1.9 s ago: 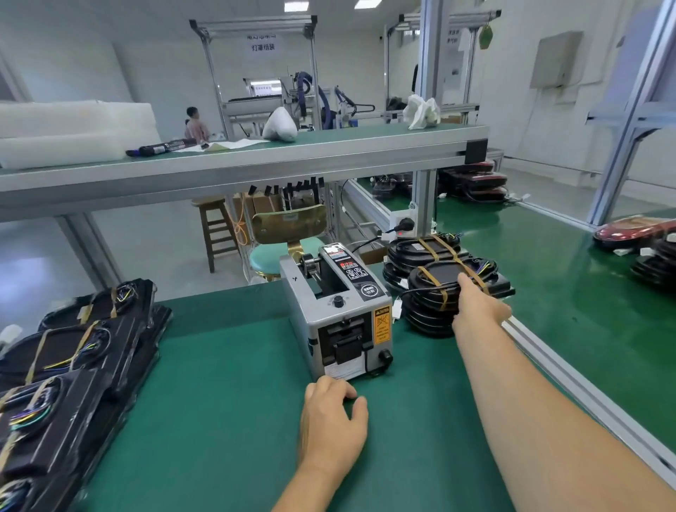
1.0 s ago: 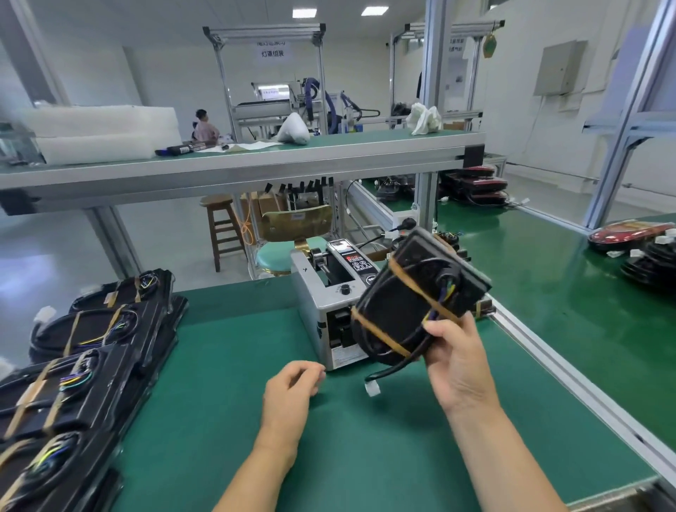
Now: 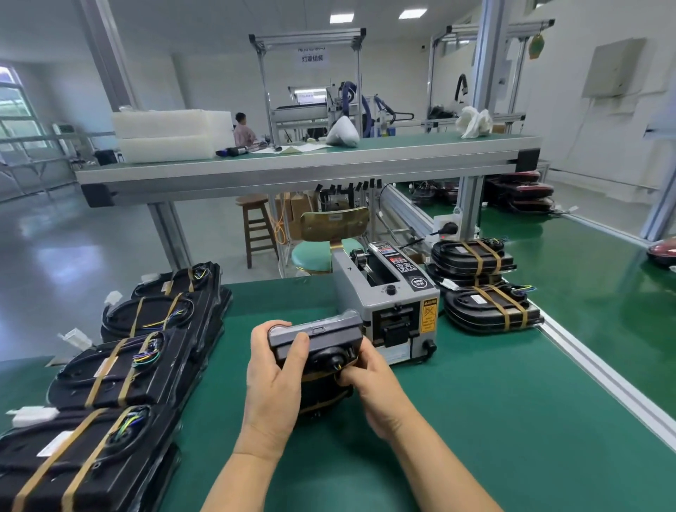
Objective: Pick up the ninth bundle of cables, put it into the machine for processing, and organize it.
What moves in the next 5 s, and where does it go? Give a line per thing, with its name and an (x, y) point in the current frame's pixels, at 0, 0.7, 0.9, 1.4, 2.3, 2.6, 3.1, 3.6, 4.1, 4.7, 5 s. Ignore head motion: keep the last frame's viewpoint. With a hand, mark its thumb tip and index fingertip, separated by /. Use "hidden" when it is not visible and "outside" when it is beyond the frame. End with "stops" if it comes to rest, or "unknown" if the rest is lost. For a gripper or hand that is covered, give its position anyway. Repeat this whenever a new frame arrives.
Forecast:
black lamp housing with taped cable: (319, 361) (322, 365) (326, 365) (332, 361) (325, 366) (327, 366) (326, 367) (325, 365) (316, 364) (299, 360) (299, 360)
left hand: (305, 335)/(296, 326) (296, 328)/(299, 333) (305, 328)/(305, 335) (305, 328)/(322, 327) (305, 329)/(314, 334) (306, 334)/(315, 334) (309, 331)/(315, 335) (313, 329)/(311, 331) (310, 335)/(298, 332) (291, 309)/(297, 310) (321, 336)/(297, 312)
right hand: (340, 383)/(324, 339) (404, 321)/(403, 325) (402, 321)/(402, 326) (378, 310)/(379, 315) (330, 336)/(320, 334) (328, 336)/(319, 335) (328, 334)/(318, 337) (344, 324)/(356, 319) (334, 312)/(336, 304) (385, 327)/(381, 325) (405, 322)/(400, 325)

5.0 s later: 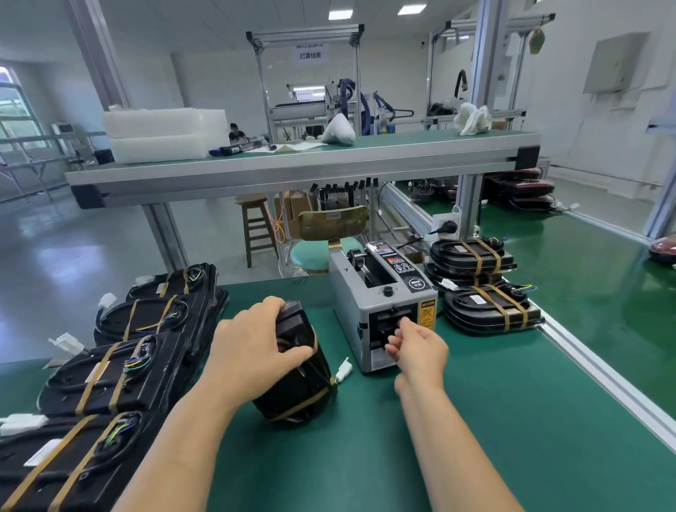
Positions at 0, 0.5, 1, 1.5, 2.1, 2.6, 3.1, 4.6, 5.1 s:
black lamp housing with taped cable: (293, 365) (305, 382) (307, 394) (302, 397) (302, 396) (303, 396) (310, 393) (316, 394) (318, 392)
left hand: (315, 340)/(290, 315) (288, 383)/(279, 349) (283, 404)/(266, 360) (281, 405)/(264, 368) (245, 386)/(263, 373) (240, 364)/(263, 373) (252, 367)/(261, 370) (286, 350)/(292, 368) (308, 342)/(310, 358)
right hand: (402, 324)/(397, 327) (400, 325)/(398, 328) (390, 314)/(385, 319) (274, 363)/(266, 364) (260, 381)/(245, 378) (257, 385)/(244, 381) (265, 385)/(243, 377) (398, 327)/(393, 327) (336, 354)/(327, 354)

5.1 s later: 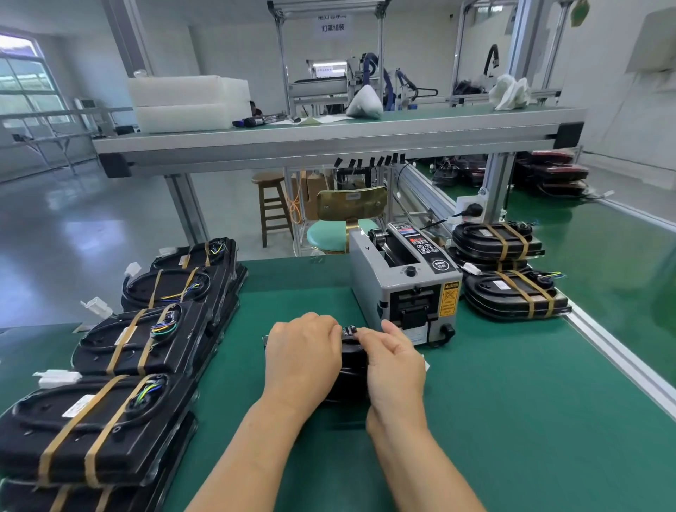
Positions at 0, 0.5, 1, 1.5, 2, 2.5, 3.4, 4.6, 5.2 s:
black lamp housing with taped cable: (338, 366) (339, 368) (340, 369) (340, 369) (340, 368) (339, 368) (335, 367) (345, 352) (350, 355)
left hand: (329, 318)/(330, 334) (325, 319)/(326, 342) (325, 319)/(325, 343) (339, 322)/(335, 340) (342, 322)/(340, 332) (346, 326)/(338, 338) (385, 365)/(358, 323) (338, 353)/(353, 317) (353, 331)/(362, 314)
right hand: (357, 331)/(348, 330) (359, 336)/(346, 341) (357, 338)/(345, 338) (358, 337)/(342, 341) (374, 339)/(368, 313) (378, 354)/(355, 329) (424, 303)/(421, 308) (368, 312)/(365, 317) (355, 314)/(362, 312)

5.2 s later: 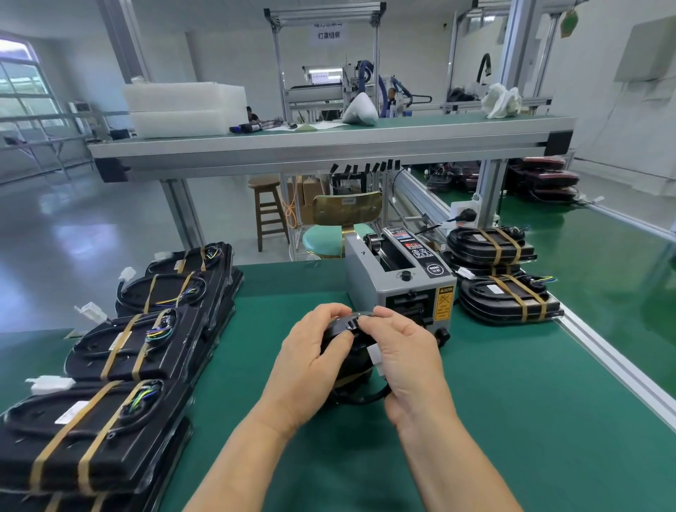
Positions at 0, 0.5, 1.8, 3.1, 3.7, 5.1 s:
black lamp housing with taped cable: (346, 359) (352, 358) (358, 354) (344, 356) (333, 362) (329, 364)
left hand: (349, 335)/(357, 319) (351, 325)/(357, 321) (391, 336)/(361, 307) (344, 370)/(333, 331) (323, 382)/(315, 338) (315, 390)/(319, 357)
right hand: (351, 318)/(358, 316) (353, 322)/(351, 333) (389, 322)/(381, 316) (381, 317)/(382, 319) (337, 341)/(338, 352) (327, 352)/(321, 360)

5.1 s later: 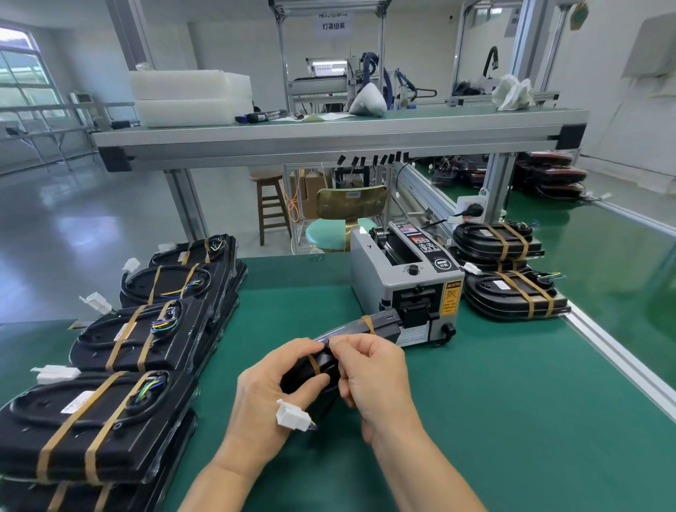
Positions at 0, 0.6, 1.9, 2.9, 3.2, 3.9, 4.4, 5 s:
left hand: (322, 383)/(326, 350) (321, 387)/(317, 352) (319, 334)/(365, 304) (371, 325)/(362, 318) (373, 333)/(370, 314) (370, 346)/(373, 325) (371, 345)/(374, 329) (360, 353)/(346, 320)
right hand: (333, 345)/(328, 353) (384, 314)/(376, 303) (428, 302)/(425, 309) (390, 314)/(390, 319) (383, 317)/(384, 323) (380, 317)/(379, 327) (394, 310)/(393, 314) (377, 311)/(374, 313)

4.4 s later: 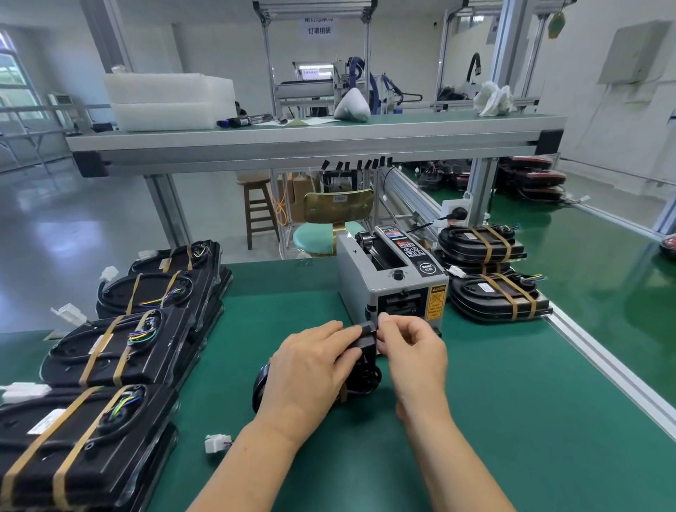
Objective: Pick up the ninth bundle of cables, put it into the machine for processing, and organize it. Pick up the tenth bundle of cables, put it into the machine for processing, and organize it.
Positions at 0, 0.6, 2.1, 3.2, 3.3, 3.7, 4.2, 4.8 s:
black lamp housing with taped cable: (321, 372) (326, 369) (250, 269) (175, 251) stops
left hand: (356, 352)/(359, 335) (346, 361)/(331, 327) (195, 237)/(166, 221) (131, 248)/(122, 248) (127, 252)/(118, 253) (130, 245)/(114, 251) (245, 230)/(252, 222) (436, 274)/(458, 265)
right hand: (379, 316)/(378, 320) (362, 317)/(359, 320) (245, 289)/(260, 267) (184, 235)/(214, 243) (181, 240)/(211, 248) (193, 243)/(218, 244) (251, 245)/(254, 223) (442, 264)/(431, 256)

